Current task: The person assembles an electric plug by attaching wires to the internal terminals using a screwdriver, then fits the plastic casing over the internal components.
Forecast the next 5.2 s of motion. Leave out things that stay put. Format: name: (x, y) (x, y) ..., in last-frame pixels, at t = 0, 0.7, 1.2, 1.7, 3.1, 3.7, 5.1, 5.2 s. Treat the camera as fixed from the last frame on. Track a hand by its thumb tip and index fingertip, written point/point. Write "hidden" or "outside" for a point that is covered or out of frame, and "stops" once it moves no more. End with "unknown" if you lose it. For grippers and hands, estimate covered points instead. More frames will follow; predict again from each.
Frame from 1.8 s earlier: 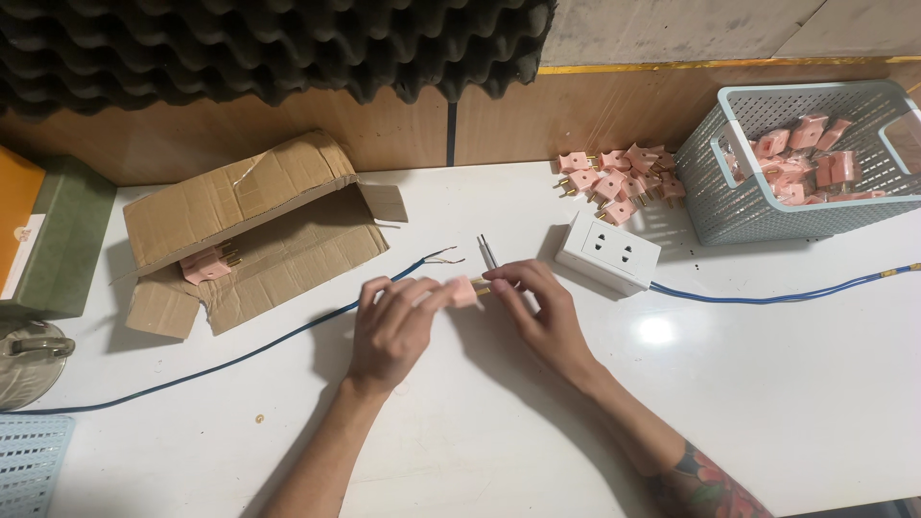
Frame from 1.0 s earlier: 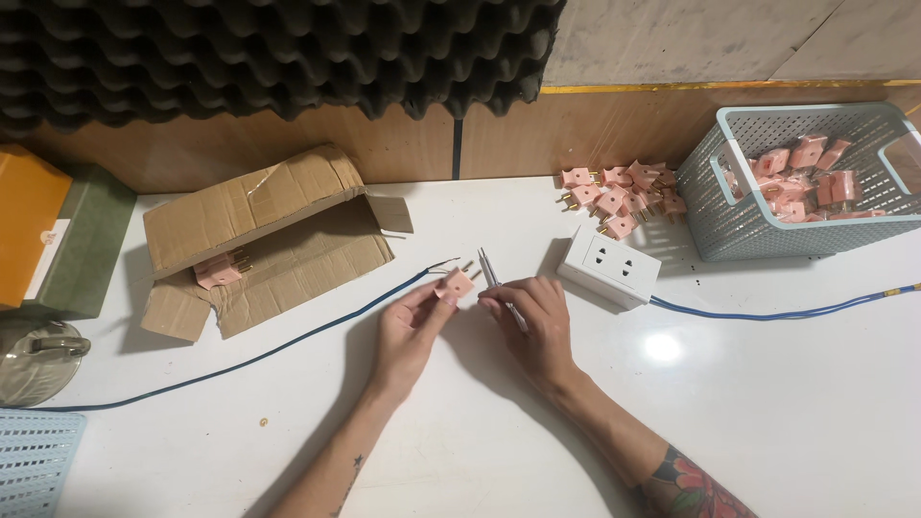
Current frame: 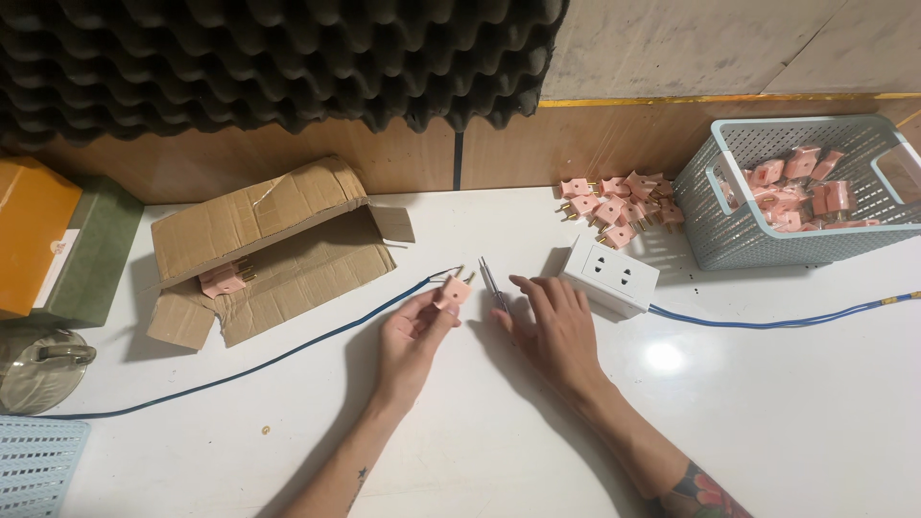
pink two-pin plug: (455, 292) (448, 290) (454, 293) (458, 295) (466, 319) (476, 328) stops
clear-handled tester screwdriver: (499, 299) (505, 325) (507, 326) (514, 328) (505, 325) (511, 331) stops
left hand: (457, 310)/(453, 294) (447, 302)/(448, 292) (452, 306)/(448, 296) (455, 308)/(452, 300) (463, 328)/(458, 332) (468, 333)/(469, 338) stops
right hand: (497, 309)/(512, 287) (508, 334)/(513, 321) (507, 333)/(511, 321) (511, 338)/(512, 323) (508, 334)/(506, 325) (506, 351)/(506, 327) (519, 332)/(506, 332) (513, 341)/(510, 329)

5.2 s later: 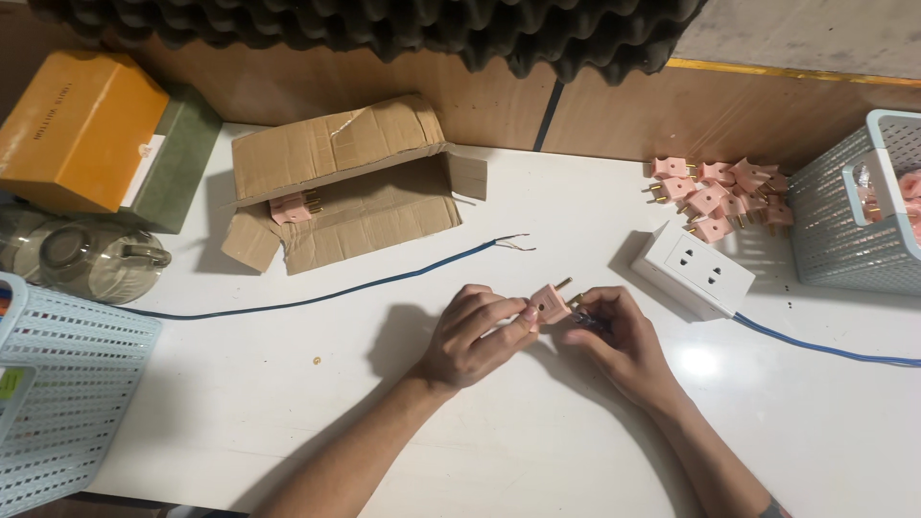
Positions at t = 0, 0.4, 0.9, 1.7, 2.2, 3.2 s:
pink two-pin plug: (548, 305) (550, 304) (559, 312) (543, 307) (554, 305) (273, 220)
clear-handled tester screwdriver: (583, 319) (578, 317) (582, 329) (578, 303) (576, 288) (576, 288)
left hand: (539, 309)/(538, 314) (538, 309)/(539, 312) (543, 313)/(543, 318) (523, 299)/(527, 306) (532, 311)/(540, 302) (500, 265)/(484, 230)
right hand: (577, 325)/(574, 312) (580, 317)/(566, 316) (597, 321)/(575, 351) (587, 307)/(579, 287) (572, 311)/(565, 272) (298, 229)/(296, 206)

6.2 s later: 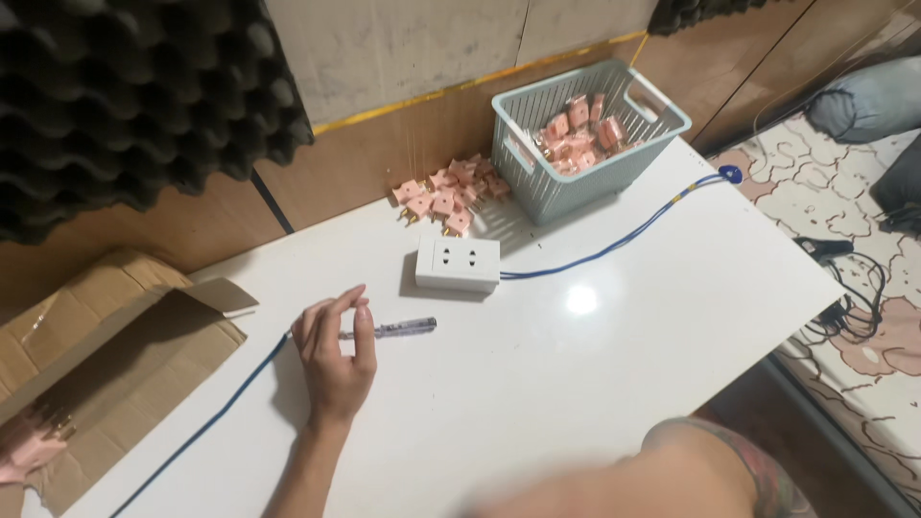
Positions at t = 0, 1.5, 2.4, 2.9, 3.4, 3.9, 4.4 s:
clear-handled tester screwdriver: (386, 329) (393, 328) (419, 317) (416, 327) (408, 334) (394, 335) (389, 338)
pink two-pin plug: (458, 222) (341, 328) (407, 355) (413, 363) (417, 367) stops
left hand: (359, 311)/(364, 295) (310, 332)/(311, 299) (418, 366)/(391, 346) (417, 368)/(393, 348) (416, 365)/(394, 350) (415, 361)/(391, 360) (415, 363)/(390, 362)
right hand: outside (412, 333)/(407, 318) (420, 317)/(412, 287) (415, 330)/(408, 302) (418, 337)/(404, 292) (394, 337)/(382, 322) (393, 334)/(367, 328)

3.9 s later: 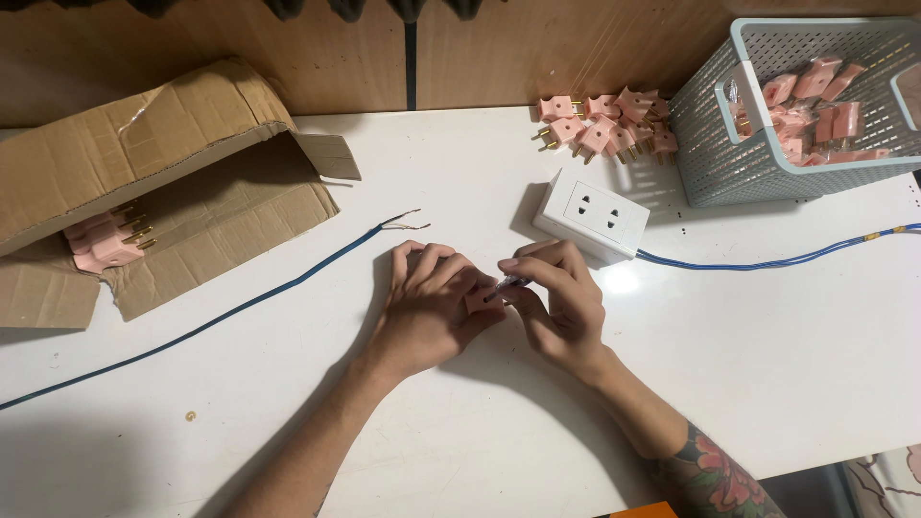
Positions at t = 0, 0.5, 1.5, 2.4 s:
right hand: (508, 285)/(505, 266) (515, 285)/(490, 268) (540, 284)/(524, 258) (521, 285)/(526, 252)

